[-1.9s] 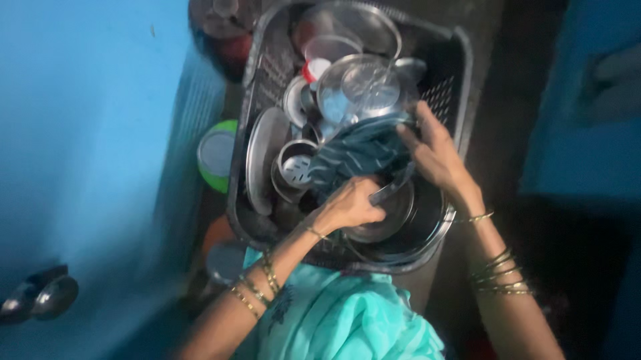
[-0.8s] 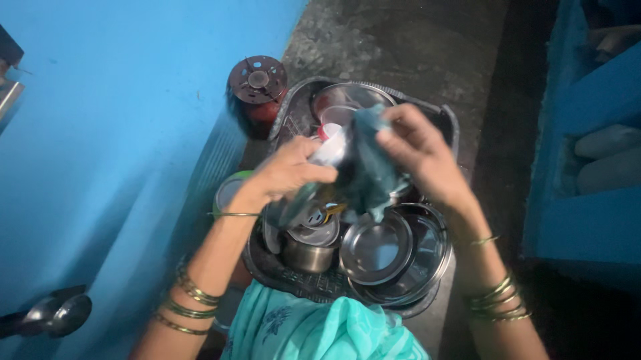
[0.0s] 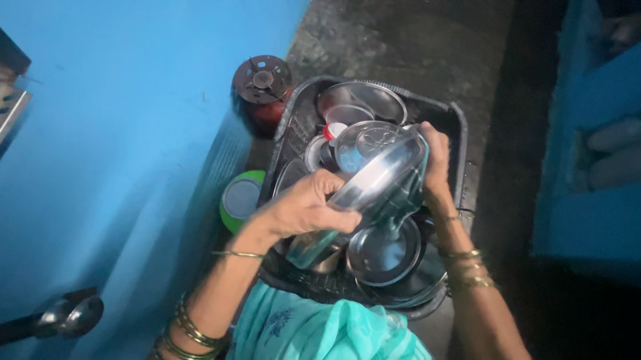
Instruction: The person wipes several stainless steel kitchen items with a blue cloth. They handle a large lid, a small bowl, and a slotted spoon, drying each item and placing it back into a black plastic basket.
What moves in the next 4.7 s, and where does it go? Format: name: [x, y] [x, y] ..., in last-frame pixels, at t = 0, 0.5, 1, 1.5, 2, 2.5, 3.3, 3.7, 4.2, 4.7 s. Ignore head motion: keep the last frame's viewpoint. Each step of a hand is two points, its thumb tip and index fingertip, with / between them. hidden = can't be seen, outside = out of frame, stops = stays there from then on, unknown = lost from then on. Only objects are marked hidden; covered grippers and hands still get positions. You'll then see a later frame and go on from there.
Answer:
large stainless steel plate: [366, 195] [370, 186] [358, 193] [368, 182] [372, 176] [369, 163] [358, 132] [367, 152] [379, 144] [395, 149]
blue cloth with white stripes: [406, 195] [416, 169] [399, 176] [412, 184] [415, 167] [400, 194] [378, 145] [392, 187] [378, 238] [400, 220]
left hand: [360, 224]/[347, 221] [375, 208]/[374, 204] [377, 210]/[371, 212] [358, 214]/[361, 202] [367, 205]/[377, 187] [369, 171]/[373, 150] [339, 103]/[347, 143] [348, 118]/[350, 154] [342, 96]/[352, 124] [295, 117]/[300, 131]
right hand: [426, 120]/[402, 138] [422, 99]/[409, 123] [384, 134]/[392, 149] [426, 112]/[406, 135] [426, 98]/[413, 106] [412, 158]/[399, 166] [360, 141]/[363, 97] [414, 75]/[405, 67] [419, 174]/[402, 173] [460, 173]/[443, 160]

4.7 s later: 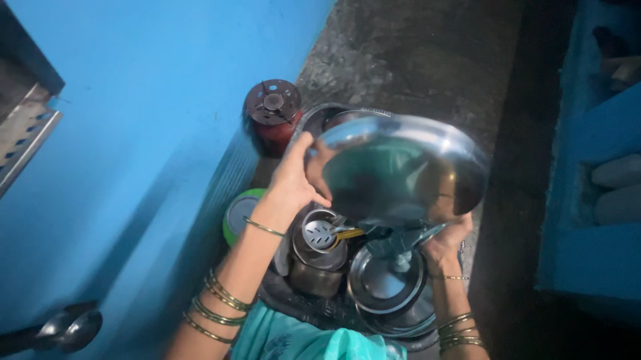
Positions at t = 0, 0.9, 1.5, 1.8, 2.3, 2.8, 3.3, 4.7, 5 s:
large stainless steel plate: [399, 172] [346, 197] [366, 214] [351, 235] [351, 240] [349, 224] [356, 203] [355, 187] [355, 175]
blue cloth with white stripes: [403, 243] [395, 193] [375, 184] [382, 199] [382, 195] [380, 174] [386, 176] [407, 164] [410, 174]
left hand: [303, 139]/[307, 152] [324, 166]/[325, 133] [356, 194]/[354, 150] [342, 186]/[340, 173] [341, 196]/[342, 185] [340, 189]/[335, 186] [332, 184]/[338, 161] [349, 162]/[348, 150] [332, 150]/[336, 143]
right hand: [463, 198]/[446, 185] [437, 168]/[411, 161] [370, 150]/[379, 131] [357, 180]/[349, 160] [363, 180]/[358, 162] [363, 164]/[364, 148] [388, 152]/[419, 131] [369, 145]/[380, 117] [374, 148]/[392, 132]

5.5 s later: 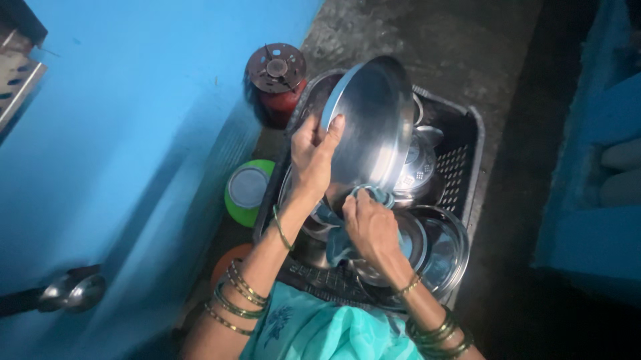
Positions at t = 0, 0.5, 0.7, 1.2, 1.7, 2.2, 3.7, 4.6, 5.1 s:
large stainless steel plate: [367, 138] [361, 128] [383, 140] [373, 141] [356, 133] [361, 152] [365, 158] [380, 159] [371, 203]
blue cloth with white stripes: [361, 220] [369, 168] [372, 171] [369, 189] [396, 189] [394, 208] [403, 202] [414, 163] [473, 156]
left hand: [341, 121]/[341, 124] [333, 116]/[333, 124] [341, 124]/[347, 118] [323, 120]/[329, 115] [362, 133]/[340, 107] [324, 121]/[317, 95] [349, 129]/[353, 122] [388, 152]/[377, 166] [393, 200]/[392, 191]
right hand: [348, 198]/[358, 202] [413, 96]/[416, 76] [388, 116]/[404, 105] [325, 188]/[326, 151] [371, 197]/[369, 184] [396, 215]/[397, 210] [424, 158]/[405, 159] [459, 67]/[428, 74] [392, 132]/[399, 142]

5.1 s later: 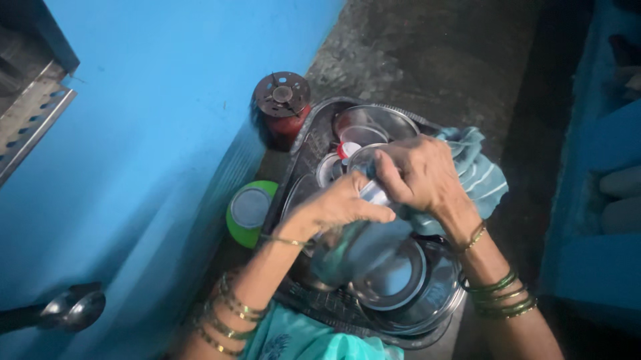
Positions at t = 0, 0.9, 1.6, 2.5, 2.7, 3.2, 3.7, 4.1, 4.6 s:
large stainless steel plate: [369, 222] [372, 203] [365, 211] [374, 180] [375, 191] [343, 196] [344, 206] [345, 197] [365, 203]
blue cloth with white stripes: [466, 178] [440, 149] [457, 159] [413, 241] [436, 203] [406, 192] [365, 197] [430, 112] [399, 187]
left hand: [390, 219]/[388, 210] [391, 209]/[393, 204] [381, 229]/[388, 215] [300, 130]/[309, 142] [294, 144]/[303, 152] [314, 161]/[320, 131] [321, 166]/[322, 138] [300, 167]/[304, 139] [315, 167]/[321, 149]
right hand: [388, 154]/[395, 163] [414, 121]/[410, 144] [399, 143]/[402, 162] [468, 181]/[445, 185] [486, 194]/[459, 190] [424, 187]/[410, 196] [372, 182]/[382, 154] [508, 77]/[476, 75] [465, 192]/[474, 182]

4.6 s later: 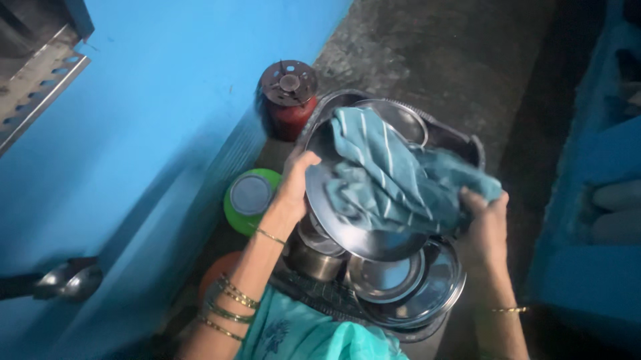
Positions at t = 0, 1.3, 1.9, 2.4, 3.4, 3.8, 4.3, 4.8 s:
large stainless steel plate: [366, 195] [360, 193] [365, 192] [361, 191] [364, 194] [364, 194] [357, 166] [361, 170]
blue cloth with white stripes: [401, 180] [385, 190] [399, 197] [407, 186] [407, 180] [405, 165] [395, 222] [387, 195]
left hand: [317, 157]/[324, 139] [328, 165]/[331, 133] [375, 182]/[363, 146] [370, 172]/[361, 150] [367, 176]/[364, 152] [339, 177]/[347, 152] [315, 155]/[329, 143] [310, 128]/[322, 140]
right hand: [466, 186]/[475, 177] [339, 188]/[342, 162] [344, 168]/[381, 132] [340, 161]/[365, 129] [348, 166]/[375, 136] [348, 163]/[364, 130] [342, 222]/[379, 197] [405, 195]/[406, 184]

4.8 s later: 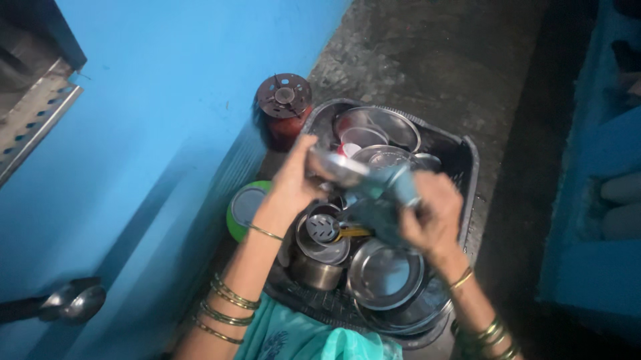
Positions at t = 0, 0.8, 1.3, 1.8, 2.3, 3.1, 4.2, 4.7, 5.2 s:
large stainless steel plate: [361, 178] [387, 193] [383, 202] [388, 198] [374, 198] [372, 178] [380, 193] [375, 202] [368, 191]
blue cloth with white stripes: [386, 202] [422, 215] [422, 194] [421, 231] [422, 173] [397, 217] [437, 200] [428, 173] [403, 225]
left hand: [311, 138]/[323, 150] [402, 216]/[386, 167] [396, 225]/[409, 216] [378, 212]/[388, 194] [391, 214]/[392, 210] [371, 157]/[367, 159] [359, 224]/[376, 179] [381, 222]/[382, 206] [363, 192]/[364, 177]
right hand: [403, 201]/[404, 191] [394, 160]/[402, 167] [458, 96]/[427, 130] [458, 147]/[433, 165] [406, 114]/[407, 140] [410, 187]/[392, 186] [453, 137]/[438, 149] [433, 108]/[421, 139] [423, 180]/[407, 176]

